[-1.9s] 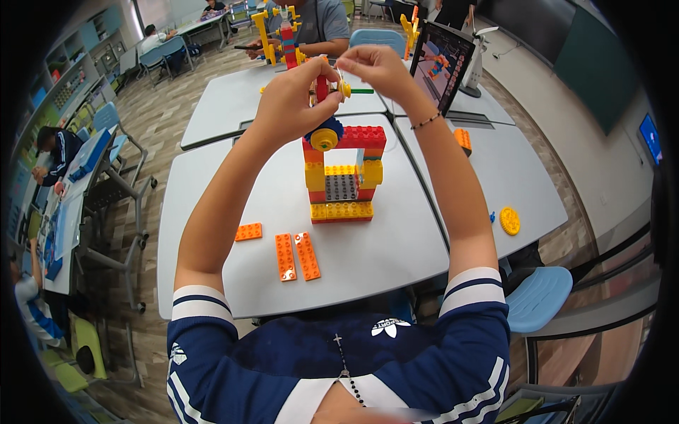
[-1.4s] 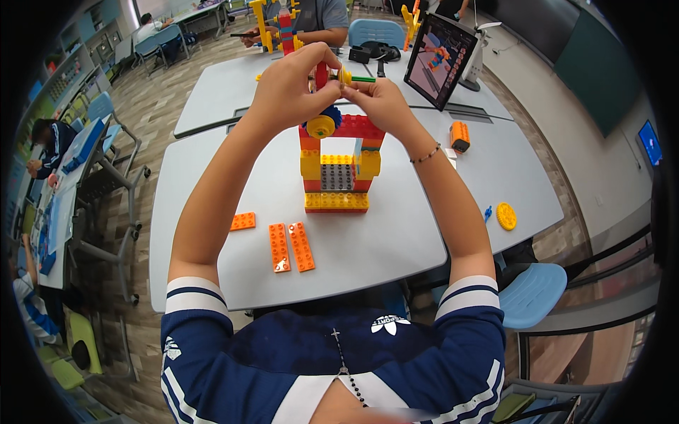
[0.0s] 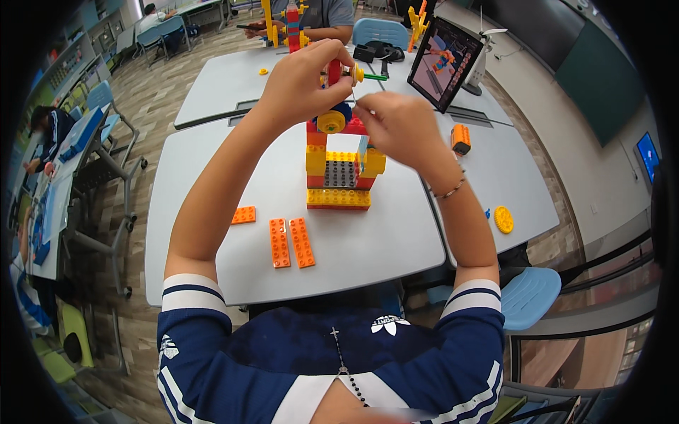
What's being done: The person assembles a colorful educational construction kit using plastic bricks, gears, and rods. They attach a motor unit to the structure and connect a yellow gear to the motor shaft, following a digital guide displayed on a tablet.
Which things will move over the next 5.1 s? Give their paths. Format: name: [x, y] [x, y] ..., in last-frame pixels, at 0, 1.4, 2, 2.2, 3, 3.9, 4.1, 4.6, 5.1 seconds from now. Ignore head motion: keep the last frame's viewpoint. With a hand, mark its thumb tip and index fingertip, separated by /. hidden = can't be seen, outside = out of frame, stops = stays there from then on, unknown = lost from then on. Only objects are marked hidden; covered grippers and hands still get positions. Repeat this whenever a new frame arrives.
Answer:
thin white string with hook: [353, 95] [371, 54] [380, 85] [389, 60] [393, 89] [400, 96] [380, 89] [387, 74] [387, 77]
left hand: [344, 79]/[340, 68] [347, 78]/[350, 68] [339, 66]/[350, 68] [336, 69]/[349, 68] [348, 75]/[350, 68] stops
right hand: [360, 112]/[363, 109] [396, 52]/[383, 52] [391, 98]/[399, 99] [417, 60]/[420, 61] [428, 86]/[418, 88] [426, 115]/[430, 120] [421, 87]/[411, 93] [389, 80]/[378, 89] [380, 87]/[370, 96]

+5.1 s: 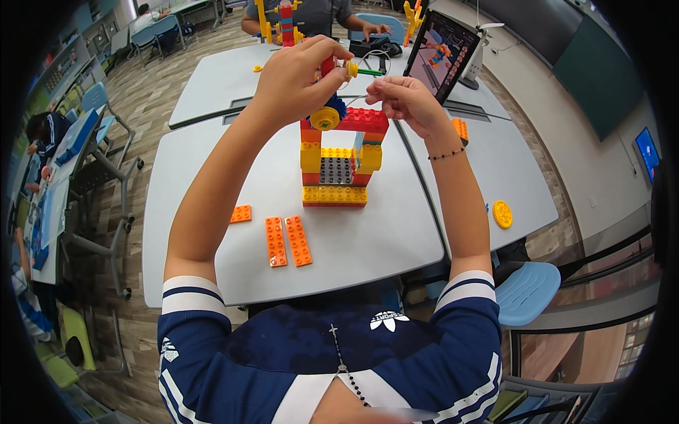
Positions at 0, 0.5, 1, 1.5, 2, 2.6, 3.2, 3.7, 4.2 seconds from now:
thin white string with hook: [382, 72] [375, 67] [373, 67] [362, 78] [357, 82] [368, 87] [372, 94] [373, 95] [382, 106]
right hand: [375, 82]/[366, 91] [358, 88]/[360, 94] [349, 92]/[344, 98] [348, 92]/[342, 96] [352, 92]/[349, 83] [349, 99]/[350, 91] [349, 104]/[348, 99] [349, 110]/[354, 107] [374, 155]/[388, 148]

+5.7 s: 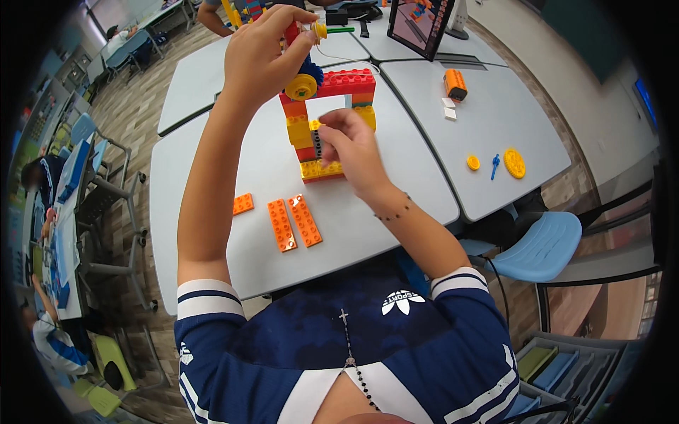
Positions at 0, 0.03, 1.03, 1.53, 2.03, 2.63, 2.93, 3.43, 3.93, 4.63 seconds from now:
thin white string with hook: [355, 60] [355, 60] [331, 55] [345, 57] [341, 55] [333, 57] [333, 59] [337, 44] [337, 36] [331, 41]
right hand: [320, 113]/[319, 104] [328, 112]/[326, 104] [326, 72]/[338, 71] [345, 69]/[347, 56] [333, 121]/[331, 105] [341, 57]/[340, 56] [352, 45]/[339, 58] [325, 70]/[321, 58] [317, 61]/[320, 52] [324, 55]/[324, 53]

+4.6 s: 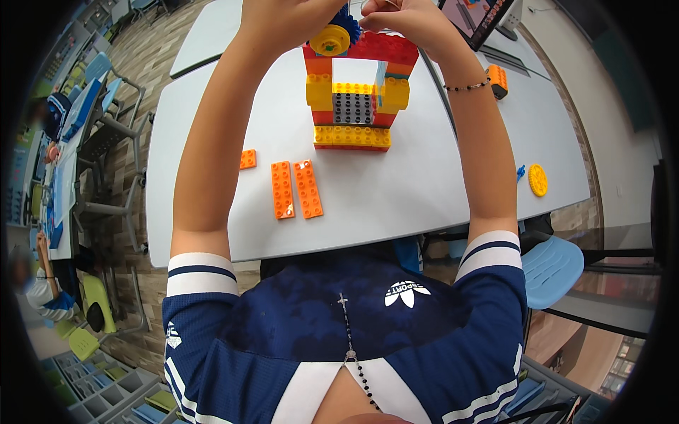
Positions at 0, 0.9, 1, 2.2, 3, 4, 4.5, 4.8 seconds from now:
thin white string with hook: [373, 5] [368, 15] [368, 15] [354, 62] [357, 78] [361, 67] [365, 48] [365, 44]
right hand: [362, 18]/[363, 17] [357, 32]/[362, 20] [356, 32]/[360, 20] [376, 103]/[383, 87] [341, 166]/[343, 142] [377, 14]/[371, 5] outside/[369, 3] outside/[367, 3]

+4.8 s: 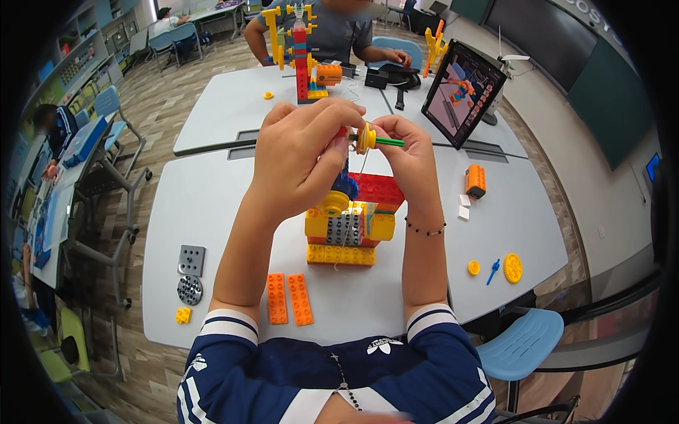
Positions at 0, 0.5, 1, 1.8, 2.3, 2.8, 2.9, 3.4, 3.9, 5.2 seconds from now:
thin white string with hook: [360, 175] [358, 175] [351, 190] [353, 200] stops
orange motor unit: [475, 181] [475, 181] [475, 181] [475, 181] [475, 181] [482, 173] [487, 165] [502, 155] [500, 164] [406, 288]
left hand: [340, 134]/[354, 129] [339, 137]/[355, 127] [340, 134]/[360, 125] [309, 154]/[315, 108] [267, 161]/[270, 106] [290, 151]/[292, 102] [300, 150]/[296, 98] [321, 149]/[312, 99] [320, 146]/[321, 111] [400, 311]/[407, 265]
right hand: [368, 128]/[365, 131] [355, 148]/[353, 142] [353, 162]/[352, 160] [361, 174]/[364, 169] [490, 171]/[498, 176] [474, 173]/[484, 181] [482, 167]/[486, 169] [510, 178]/[500, 146] [510, 189]/[498, 147] [455, 212]/[469, 209]

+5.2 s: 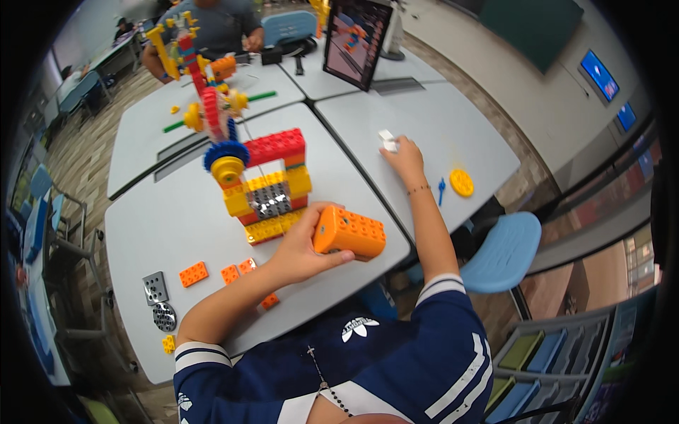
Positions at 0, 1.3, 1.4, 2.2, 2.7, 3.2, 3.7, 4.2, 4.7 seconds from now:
orange motor unit: [349, 233] [316, 239] [314, 242] [303, 245] [299, 252] [297, 264] [299, 297] [301, 310] [296, 297]
small white square tile: [390, 145] [336, 208] [336, 217] [319, 209] [320, 224] [313, 221] [314, 262] [316, 281] [313, 259]
left hand: [351, 258]/[341, 212] [330, 264]/[319, 185] [331, 262]/[323, 189] [320, 256]/[310, 188] [326, 265]/[311, 205] [325, 321]/[294, 186] [332, 341]/[308, 250] [326, 345]/[316, 268] [322, 337]/[299, 223]
right hand: [384, 150]/[397, 142] [348, 227]/[342, 201] [344, 232]/[337, 208] [313, 265]/[317, 201] [305, 248]/[316, 211] [301, 294]/[314, 212] [286, 303]/[319, 248] [295, 315]/[321, 264] [288, 310]/[318, 249]

